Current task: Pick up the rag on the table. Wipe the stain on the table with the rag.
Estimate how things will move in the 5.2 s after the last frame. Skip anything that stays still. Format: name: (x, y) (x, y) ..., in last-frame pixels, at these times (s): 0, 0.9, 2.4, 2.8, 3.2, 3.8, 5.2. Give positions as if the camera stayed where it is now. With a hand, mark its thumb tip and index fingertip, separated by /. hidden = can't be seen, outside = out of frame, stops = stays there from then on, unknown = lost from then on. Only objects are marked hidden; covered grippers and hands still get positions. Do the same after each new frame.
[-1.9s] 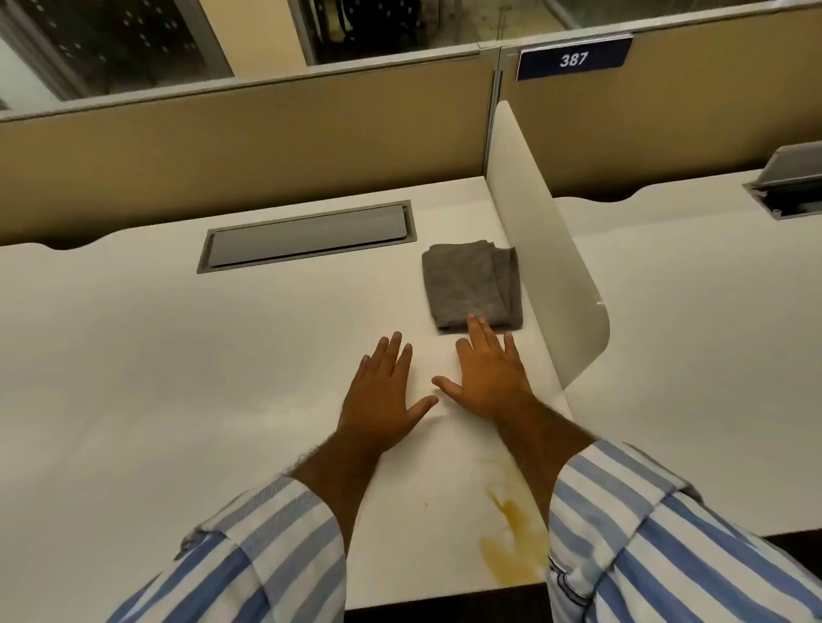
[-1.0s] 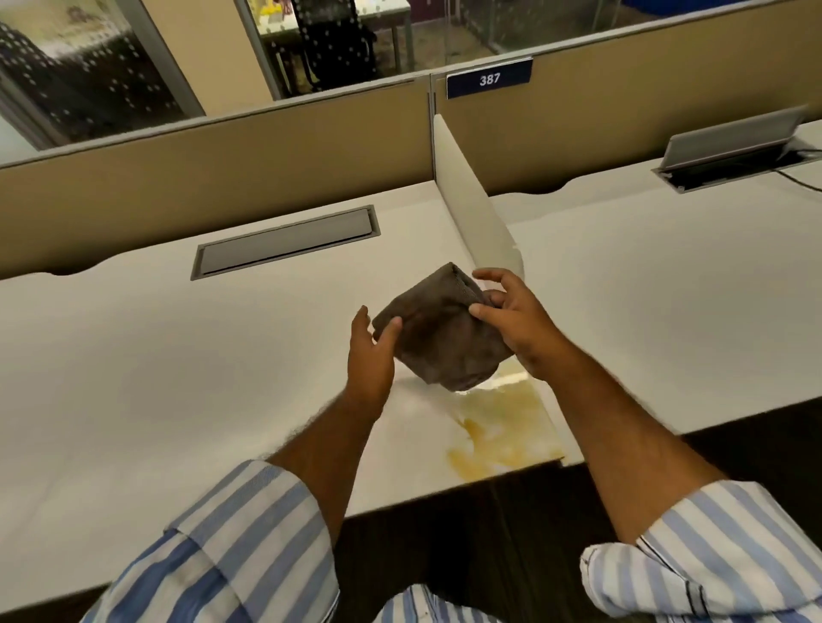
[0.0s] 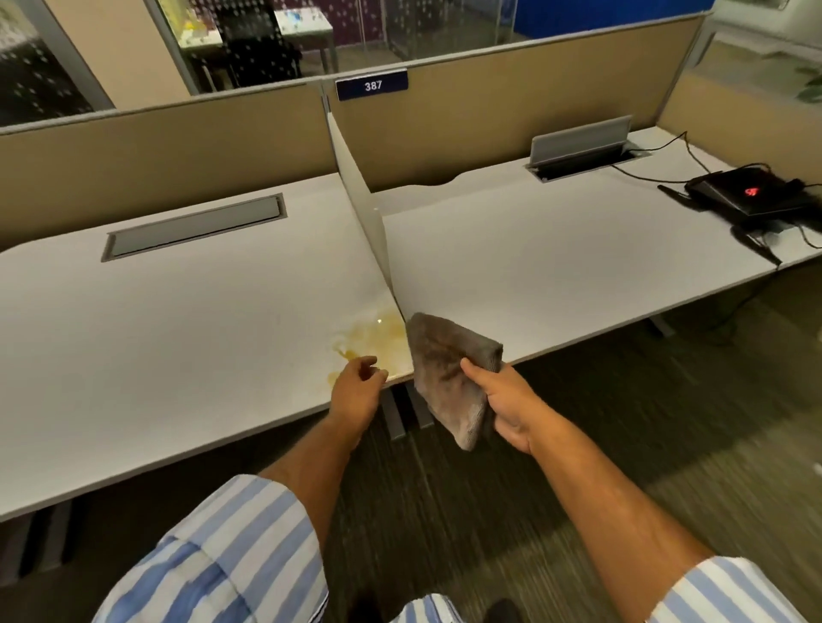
gray cloth rag: (452, 376) (384, 306) (341, 307) (332, 365) (338, 362) (387, 334) (394, 316)
left hand: (381, 371)/(374, 359) (297, 356)/(290, 334) (265, 374)/(263, 350) (249, 370)/(245, 349) (251, 370)/(247, 350) (251, 370)/(246, 348) (338, 346)/(337, 319)
right hand: (462, 361)/(456, 354) (369, 334)/(378, 310) (338, 351)/(331, 322) (339, 416)/(324, 376) (304, 394)/(308, 359) (387, 360)/(384, 337) (417, 331)/(407, 324)

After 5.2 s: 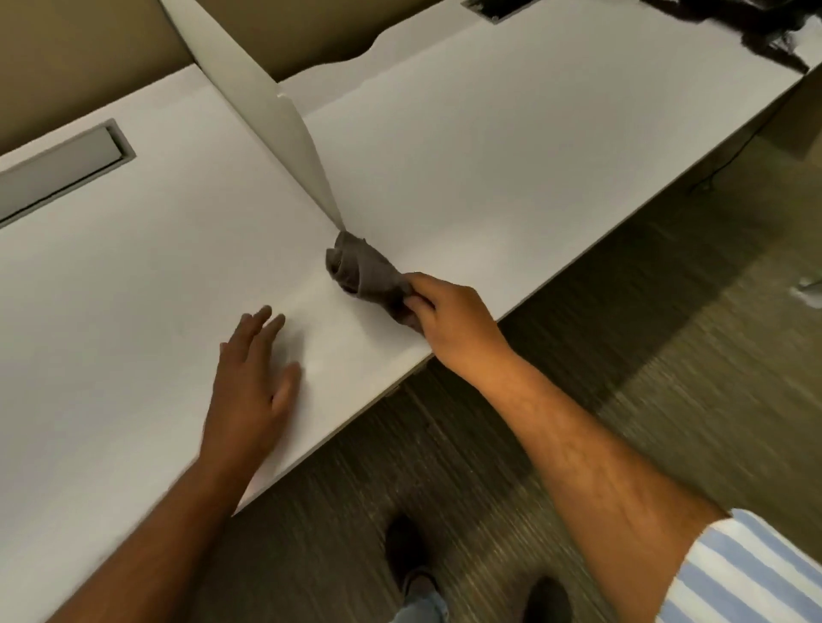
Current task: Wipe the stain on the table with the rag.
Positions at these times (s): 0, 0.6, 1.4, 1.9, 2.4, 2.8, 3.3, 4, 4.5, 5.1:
gray cloth rag: (371, 276) (514, 267) (382, 247) (438, 324) (470, 322) (469, 347) (461, 438) (432, 375) (303, 472) (451, 389)
left hand: (297, 349)/(280, 306) (352, 282)/(317, 254) (344, 284)/(317, 256) (348, 281)/(318, 256) (345, 283)/(314, 257) (347, 282)/(314, 257) (346, 350)/(347, 303) (322, 337)/(335, 311) (243, 384)/(267, 363) (219, 397)/(227, 366)
right hand: (418, 292)/(397, 284) (528, 262)/(523, 245) (398, 282)/(374, 267) (458, 361)/(436, 332) (474, 326)/(469, 310) (479, 351)/(472, 336) (462, 448)/(461, 423) (387, 421)/(402, 386) (278, 531)/(271, 490) (422, 421)/(415, 398)

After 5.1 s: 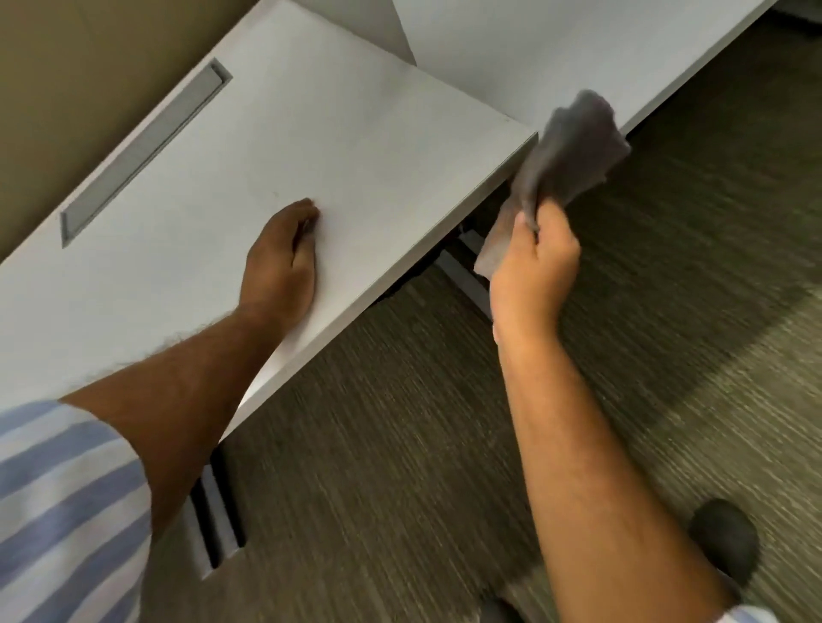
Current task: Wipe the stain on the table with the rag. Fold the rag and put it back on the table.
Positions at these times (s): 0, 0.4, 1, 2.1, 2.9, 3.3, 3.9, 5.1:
gray cloth rag: (555, 170) (403, 301) (438, 245) (236, 110) (263, 44) (267, 79) (253, 41) (259, 32)
left hand: (306, 228)/(312, 206) (305, 231)/(309, 207) (305, 236)/(306, 213) (184, 158)/(233, 146) (219, 76)/(207, 35) (163, 65)/(217, 79) (241, 32)/(215, 20) (287, 64)/(245, 57)
right hand: (522, 220)/(511, 199) (398, 350)/(382, 318) (481, 216)/(458, 184) (244, 33)/(211, 39) outside (265, 39)/(281, 20) (268, 31)/(252, 13) (294, 77)/(285, 6)

